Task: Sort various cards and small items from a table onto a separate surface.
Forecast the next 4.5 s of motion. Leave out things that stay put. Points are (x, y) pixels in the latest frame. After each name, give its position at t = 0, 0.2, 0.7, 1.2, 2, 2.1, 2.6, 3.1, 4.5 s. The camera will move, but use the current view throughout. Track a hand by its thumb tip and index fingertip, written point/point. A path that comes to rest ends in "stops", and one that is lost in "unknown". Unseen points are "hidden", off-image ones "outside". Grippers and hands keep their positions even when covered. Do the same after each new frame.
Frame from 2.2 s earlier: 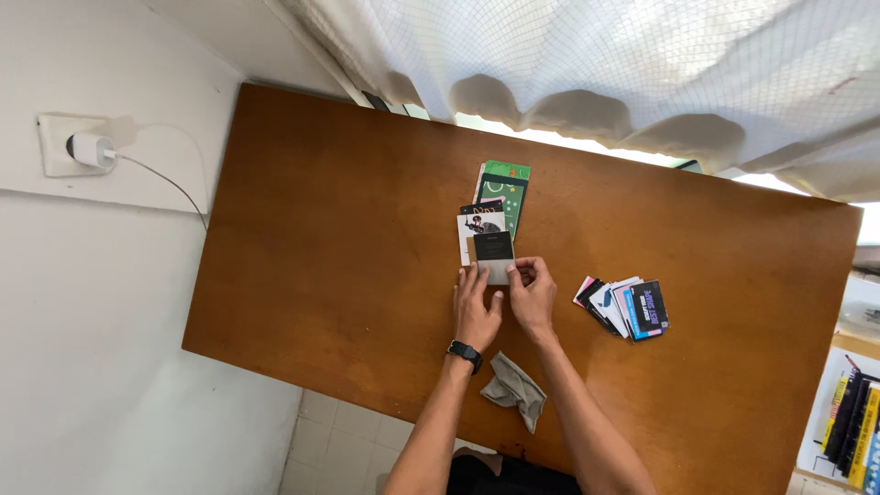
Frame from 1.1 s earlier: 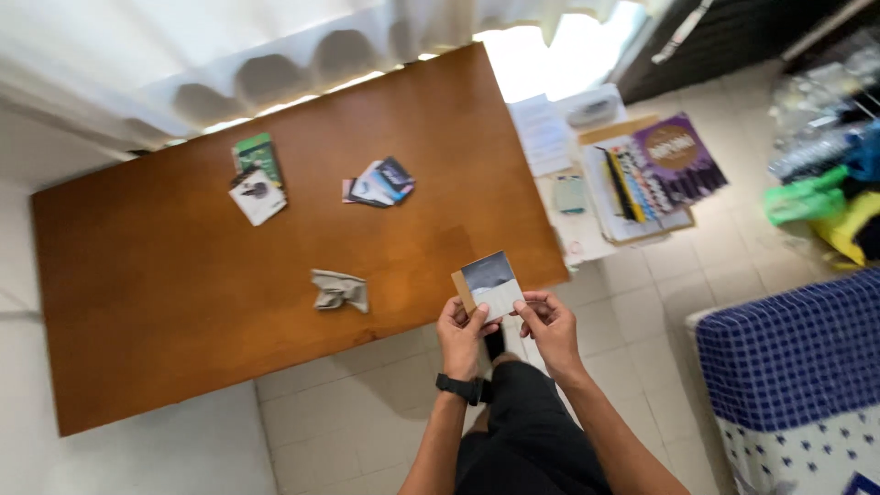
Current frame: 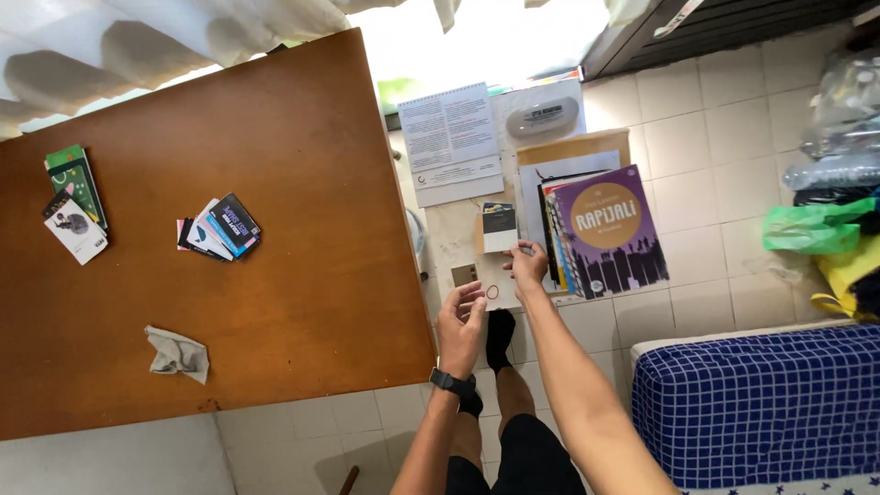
white illustrated card with black card behind it: (76, 228) (76, 228) (76, 228) (76, 228) (76, 228) (76, 228) (86, 232) (97, 239) (419, 410)
left hand: (482, 299)/(480, 285) (478, 299)/(476, 285) (423, 354)/(425, 336) (209, 469)/(213, 448) (121, 329)/(120, 314) (133, 300)/(121, 287) (139, 256)/(116, 238) (124, 262)/(112, 248) (368, 428)/(373, 400)
right hand: (511, 244)/(514, 242) (512, 247)/(516, 242) (496, 312)/(497, 303) (230, 465)/(232, 451) (113, 314)/(119, 301) (126, 281)/(136, 266) (126, 241)/(139, 227) (132, 242)/(145, 243) (438, 436)/(448, 422)

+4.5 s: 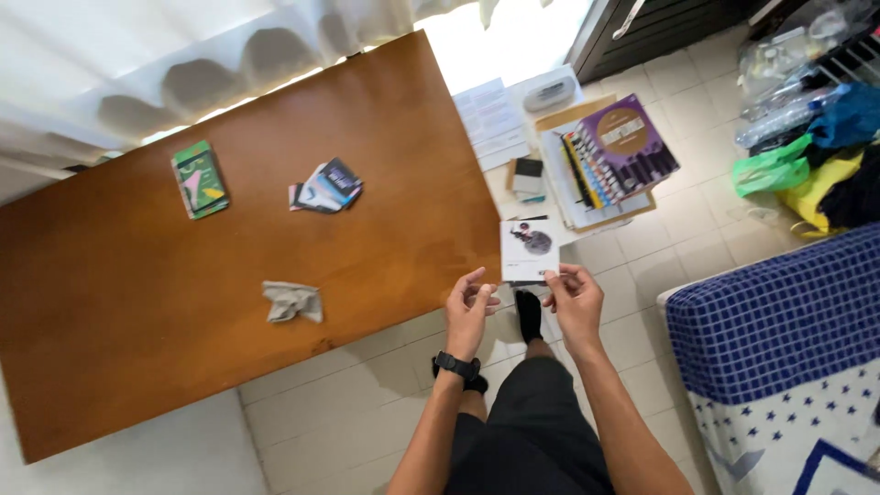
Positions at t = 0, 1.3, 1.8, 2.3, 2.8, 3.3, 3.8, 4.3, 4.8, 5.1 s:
white illustrated card with black card behind it: (529, 250) (525, 173) stops
green card with pink and yellow shapes: (201, 182) (201, 182) (201, 182) (201, 182) (201, 182) (211, 194) (230, 203) (377, 257) (543, 230) (542, 211)
left hand: (486, 287)/(483, 270) (518, 213)/(516, 203) (398, 320)/(396, 309) (280, 350)/(281, 338) (228, 252)/(221, 244) (234, 228)/(216, 209) (231, 233)/(231, 226) (375, 278)/(375, 270) (512, 266)/(509, 254) (534, 218)/(533, 212)
right hand: (546, 274)/(549, 268) (546, 204)/(547, 203) (440, 290)/(436, 285) (296, 334)/(300, 328) (236, 225)/(247, 221) (228, 205)/(246, 202) (247, 208)/(255, 206) (399, 274)/(400, 268) (571, 252)/(569, 251) (558, 220)/(558, 221)

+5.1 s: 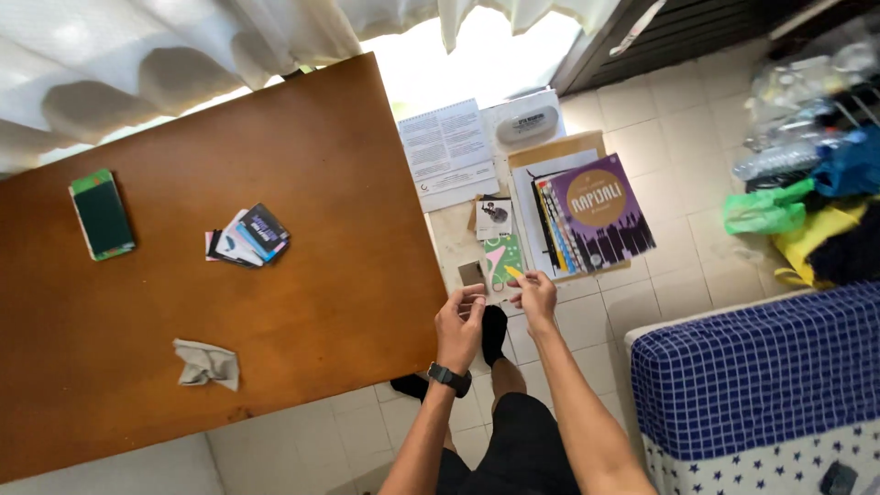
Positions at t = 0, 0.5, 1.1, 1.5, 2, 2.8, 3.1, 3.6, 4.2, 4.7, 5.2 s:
green card with pink and yellow shapes: (505, 261) (495, 227) (494, 226) (494, 226) (494, 226) (494, 226) (494, 226) (494, 226) (494, 226) (494, 226) hidden
plain dark green booklet: (103, 217) (103, 217) (103, 217) (103, 217) (103, 217) (131, 237) (131, 252) (166, 355) (420, 373) (507, 262) (495, 233)
left hand: (480, 299)/(481, 288) (475, 275)/(474, 266) (374, 365)/(376, 351) (223, 439)/(227, 422) (149, 362)/(150, 347) (169, 282)/(144, 257) (136, 290)/(117, 272) (165, 390)/(170, 368) (396, 410)/(396, 380) (479, 320)/(478, 305) (469, 305)/(468, 293)
right hand: (521, 275)/(522, 273) (509, 244)/(510, 242) (446, 331)/(447, 321) (236, 433)/(239, 416) (151, 337)/(160, 325) (149, 252)/(170, 249) (152, 259)/(167, 260) (189, 375)/(204, 372) (444, 416)/(453, 397) (523, 278)/(528, 272) (509, 255)/(515, 248)

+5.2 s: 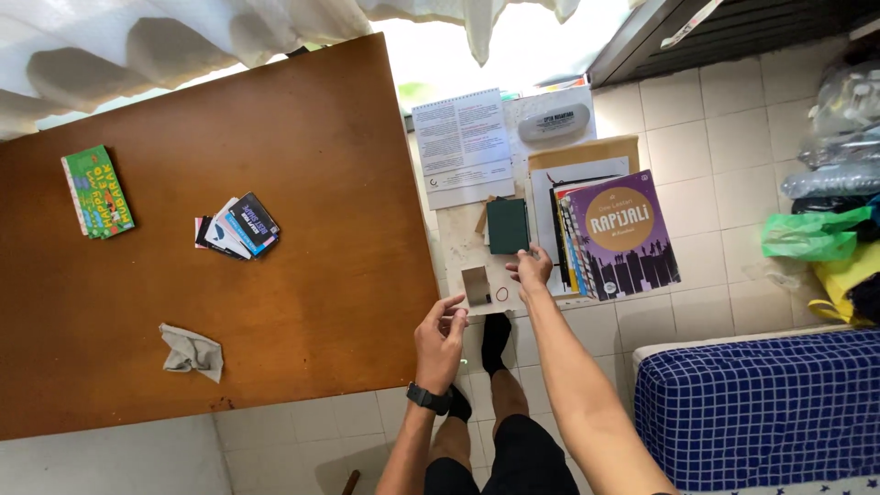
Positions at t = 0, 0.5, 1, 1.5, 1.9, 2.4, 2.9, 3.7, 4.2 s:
green Eid Mubarak envelope: (99, 193) (99, 193) (99, 193) (99, 193) (99, 193) (120, 200) (128, 214) (243, 388) (433, 362)
left hand: (463, 311)/(464, 296) (378, 364)/(381, 343) (165, 431)/(171, 410) (127, 362)/(135, 346) (152, 259)/(133, 239) (165, 247)/(142, 223) (147, 253)/(127, 230) (244, 389)/(257, 370) (418, 381)/(422, 359)
right hand: (520, 251)/(528, 243) (472, 324)/(472, 318) (195, 422)/(196, 411) (148, 341)/(155, 332) (149, 233)/(166, 222) (151, 216)/(171, 212) (158, 228)/(174, 226) (244, 422)/(258, 395) (470, 399)/(470, 385)

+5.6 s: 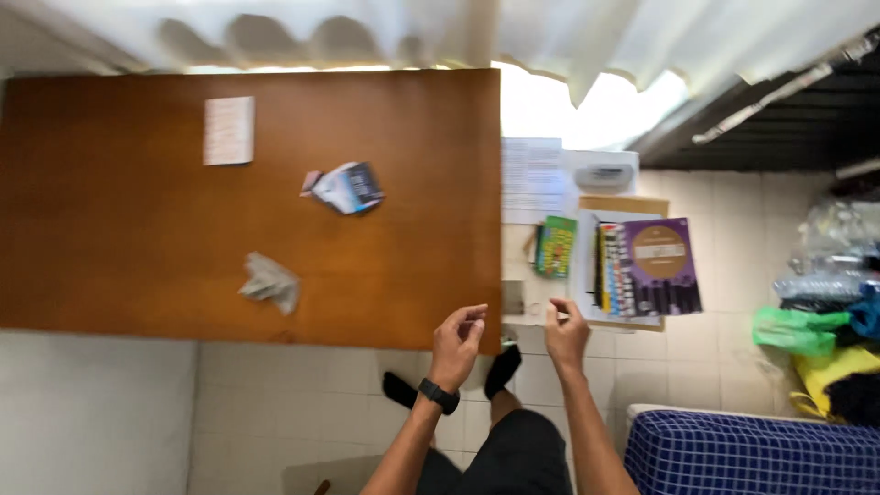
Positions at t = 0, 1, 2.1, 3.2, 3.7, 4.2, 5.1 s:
white envelope with orange pattern: (228, 131) (228, 131) (236, 151) (446, 338) (565, 278) (554, 254) (556, 246)
left hand: (480, 321)/(483, 307) (222, 271)/(224, 260) (247, 194)/(239, 174) (414, 363)/(421, 332) (525, 314)/(526, 296) (534, 302)/(535, 288) (361, 358)/(364, 341)
right hand: (553, 304)/(553, 300) (249, 257)/(253, 250) (251, 171)/(264, 168) (466, 383)/(474, 371) (574, 308)/(578, 304) (562, 281)/(565, 277) (421, 349)/(422, 336)

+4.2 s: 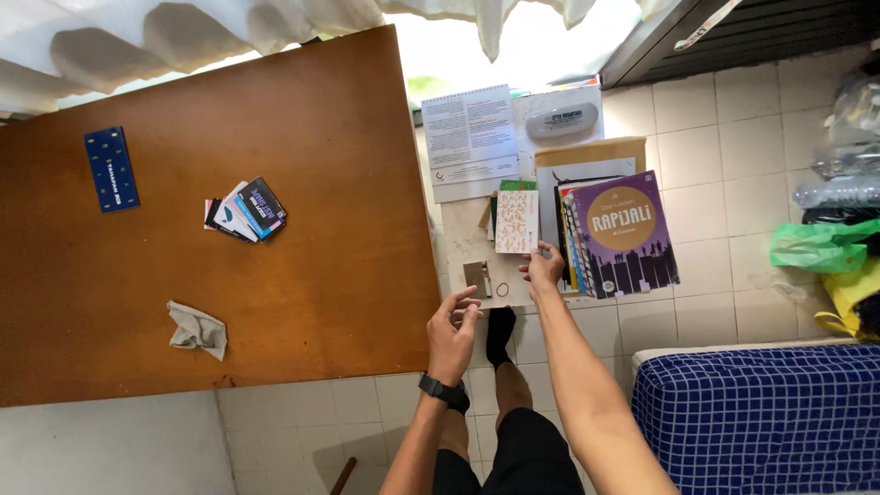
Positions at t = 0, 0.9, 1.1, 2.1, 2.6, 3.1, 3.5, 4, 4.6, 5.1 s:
blue Tahapan BCA passbook: (111, 169) (111, 169) (111, 169) (111, 169) (132, 179) (87, 209) (134, 326) (375, 400) (509, 248) (517, 230)
left hand: (473, 306)/(475, 287) (287, 402)/(288, 382) (239, 416)/(242, 396) (152, 244)/(142, 226) (172, 230)/(157, 210) (118, 249)/(123, 232) (179, 341)/(188, 323) (369, 413)/(377, 375) (482, 316)/(483, 298) (483, 307)/(483, 286)
right hand: (532, 249)/(536, 242) (346, 384)/(346, 369) (262, 412)/(265, 394) (182, 223)/(189, 205) (179, 207)/(194, 193) (132, 227)/(141, 224) (188, 349)/(198, 331) (417, 423)/(429, 397) (521, 270)/(527, 261) (523, 258)/(535, 250)

